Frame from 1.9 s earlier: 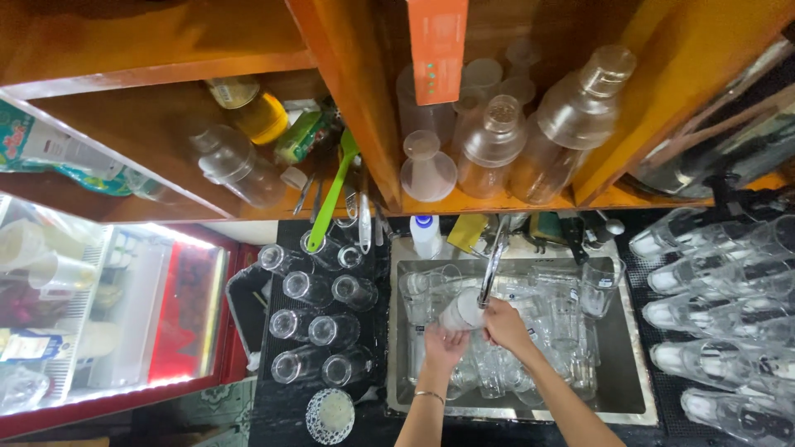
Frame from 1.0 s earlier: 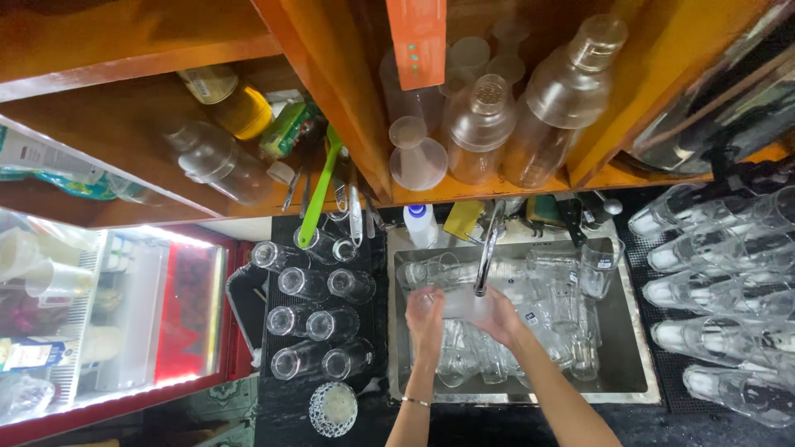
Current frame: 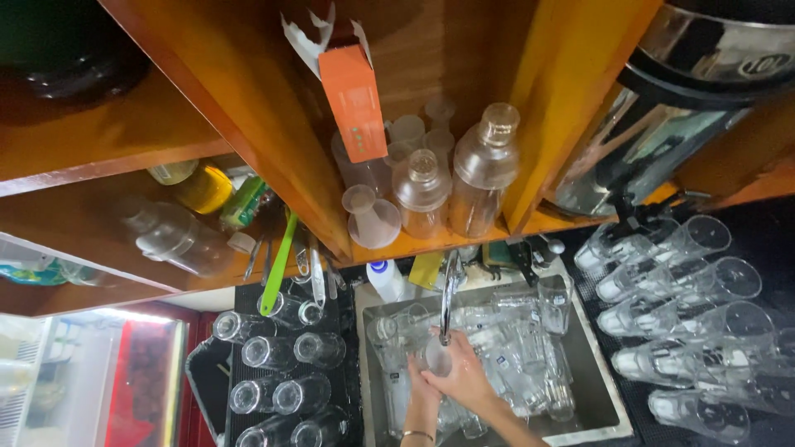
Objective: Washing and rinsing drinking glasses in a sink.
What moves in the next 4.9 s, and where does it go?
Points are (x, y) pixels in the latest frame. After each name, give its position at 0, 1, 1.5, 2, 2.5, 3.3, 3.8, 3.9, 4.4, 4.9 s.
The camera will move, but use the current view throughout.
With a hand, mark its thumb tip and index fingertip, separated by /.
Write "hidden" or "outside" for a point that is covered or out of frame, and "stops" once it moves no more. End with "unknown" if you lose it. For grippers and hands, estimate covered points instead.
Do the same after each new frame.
clear drinking glass: (439, 355) (448, 359) (405, 356) (427, 372) (355, 415) (158, 422) (198, 384) (197, 382) (205, 379) (205, 379)
clear drinking glass: hidden hidden hidden hidden hidden hidden (349, 342) (349, 342) (370, 341) (391, 352)
left hand: (410, 350)/(431, 340) (416, 345)/(443, 345) (414, 348)/(393, 371) (438, 392)/(407, 370) outside/(336, 417) (131, 427)/(113, 428) (198, 386)/(174, 382) (196, 380)/(176, 378) (165, 435)/(149, 418) (345, 368)/(344, 358)
right hand: (425, 374)/(434, 328) (408, 288)/(417, 285) (446, 267)/(444, 290) (470, 319)/(467, 309) (487, 383)/(487, 369) (455, 386)/(456, 377) (399, 375)/(399, 365) (395, 370)/(395, 361) (368, 363)/(369, 346) (403, 372)/(401, 366)

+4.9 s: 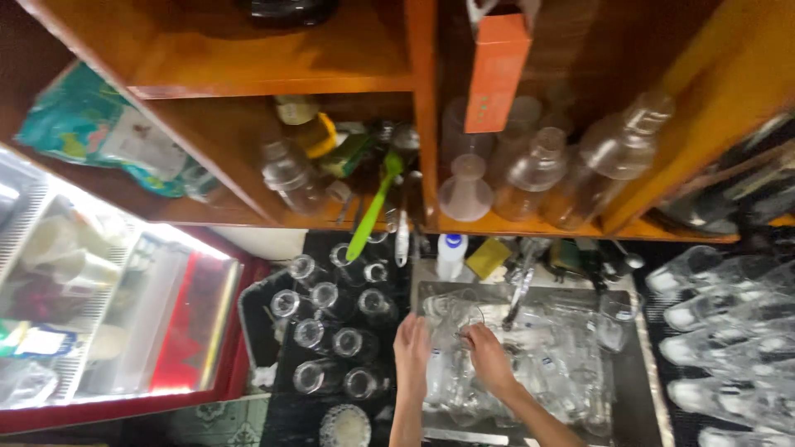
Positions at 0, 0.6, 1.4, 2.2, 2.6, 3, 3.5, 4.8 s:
clear drinking glass: (462, 318) (485, 324) (483, 322) (487, 324) (463, 326) (471, 318) (499, 338) (490, 330)
left hand: (421, 319)/(418, 311) (465, 315)/(484, 323) (457, 310)/(477, 309) (461, 317)/(485, 313) (451, 311)/(450, 311) (455, 305)/(439, 300) (478, 328)/(494, 329) (468, 317)/(492, 315)
right hand: (465, 341)/(464, 335) (516, 281)/(512, 265) (474, 260)/(476, 266) (511, 330)/(508, 320) (484, 323)/(477, 315) (501, 322)/(493, 313) (504, 338)/(509, 333) (501, 265)/(499, 269)

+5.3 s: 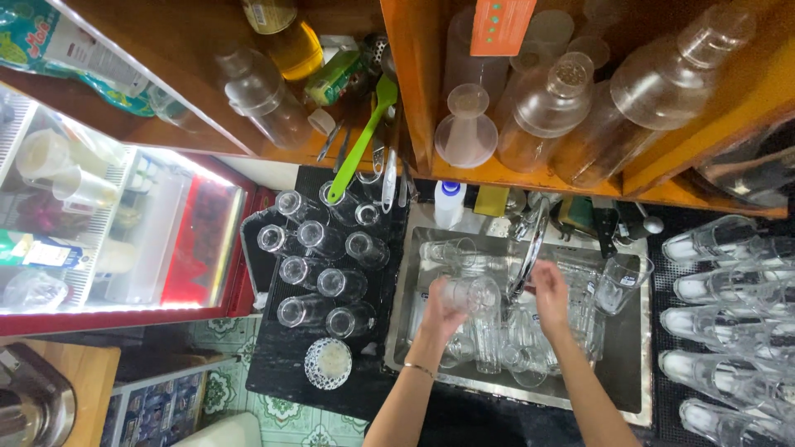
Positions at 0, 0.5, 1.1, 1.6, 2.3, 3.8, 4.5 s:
clear drinking glass: (470, 296) (490, 311) (500, 318) (482, 316) (407, 324) (258, 281) (260, 283)
left hand: (442, 280)/(461, 290) (461, 299)/(491, 307) (425, 312)/(435, 312) (471, 344)/(456, 318) (394, 391)/(366, 339) (245, 286)/(214, 267) (325, 332)/(316, 307)
right hand: (535, 271)/(532, 266) (465, 343)/(486, 297) (477, 325)/(492, 313) (496, 304)/(471, 306) (476, 321)/(473, 315) (452, 319)/(453, 310) (441, 263)/(442, 266)

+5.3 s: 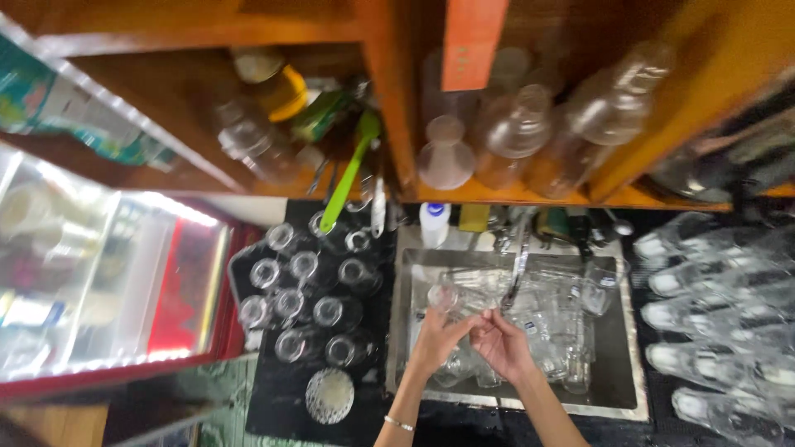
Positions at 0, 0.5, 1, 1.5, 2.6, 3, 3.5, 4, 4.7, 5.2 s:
clear drinking glass: (457, 299) (465, 298) (504, 309) (502, 313) (489, 312) (482, 314) (472, 316) (477, 310) (477, 358) (465, 368)
left hand: (470, 320)/(447, 291) (480, 299)/(466, 290) (519, 321)/(499, 291) (513, 327)/(493, 291) (464, 290)/(494, 290) (459, 299)/(491, 306) (439, 310)/(458, 315) (483, 342)/(467, 324) (489, 326)/(482, 343) (480, 342)/(468, 364)
right hand: (497, 310)/(487, 317) (521, 324)/(510, 336) (501, 248)/(494, 250) (484, 241)/(486, 247) (534, 295)/(527, 279) (510, 316)/(505, 296) (489, 306)/(480, 288) (493, 288)/(487, 289) (479, 243)/(493, 244) (494, 257)/(499, 242)

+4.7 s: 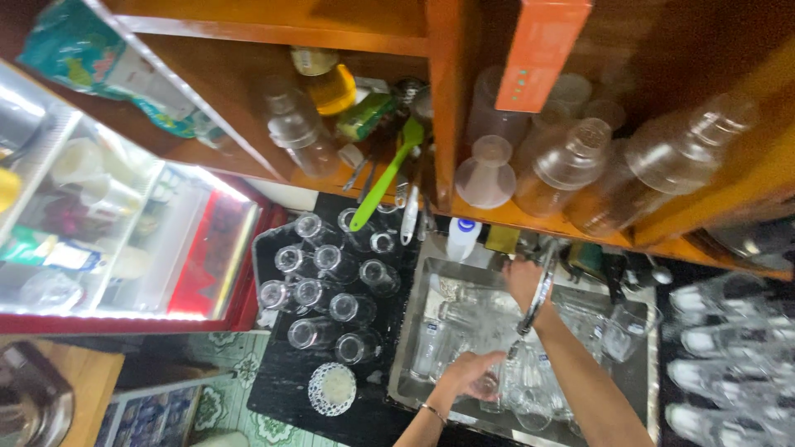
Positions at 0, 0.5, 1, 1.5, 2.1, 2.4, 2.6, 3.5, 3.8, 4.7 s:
clear drinking glass: (484, 381) (473, 388) (460, 341) (291, 370) (263, 353) (268, 342) (266, 335) (273, 336) stops
clear drinking glass: hidden hidden hidden hidden hidden hidden hidden (456, 378) (491, 353) (502, 336)
left hand: (503, 352)/(493, 367) (491, 367)/(475, 386) (453, 390)/(428, 363) (251, 424)/(229, 393) (247, 368)/(220, 358) (263, 351)/(238, 341) (259, 351)/(229, 332) (419, 351)/(418, 335) (462, 335)/(468, 345) (486, 308)/(512, 324)
right hand: (504, 265)/(519, 267) (518, 281)/(526, 267) (474, 343)/(468, 337) (340, 371)/(346, 346) (422, 371)/(432, 346) (456, 384)/(465, 361) (466, 385)/(472, 364) (472, 386)/(467, 363) (518, 356)/(509, 334) (508, 258)/(507, 269)

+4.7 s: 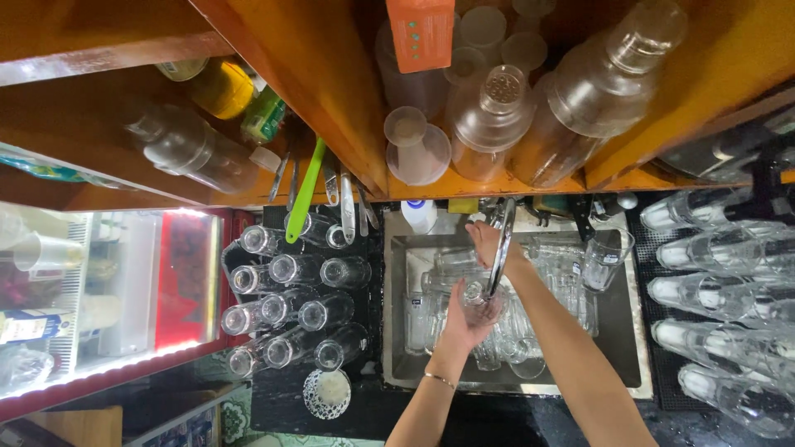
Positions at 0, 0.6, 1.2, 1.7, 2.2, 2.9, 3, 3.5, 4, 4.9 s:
clear drinking glass: (481, 305) (481, 303) (493, 305) (500, 311) (492, 315) (464, 313) (469, 323) (413, 372) (288, 338) (235, 237)
left hand: (459, 280)/(488, 291) (458, 285)/(490, 288) (476, 284)/(490, 288) (479, 288)/(493, 292) (475, 291)/(485, 290) (480, 323)/(449, 299) (477, 337)/(452, 309) (413, 396)/(387, 367) (271, 414)/(228, 391) (187, 347)/(162, 327)
right hand: (469, 226)/(472, 236) (459, 224)/(472, 246) (461, 223)/(473, 244) (464, 231)/(481, 243) (475, 233)/(486, 231) (491, 325)/(486, 307) (476, 340)/(481, 312) (405, 382)/(415, 345) (293, 360)/(299, 317) (240, 248)/(250, 225)

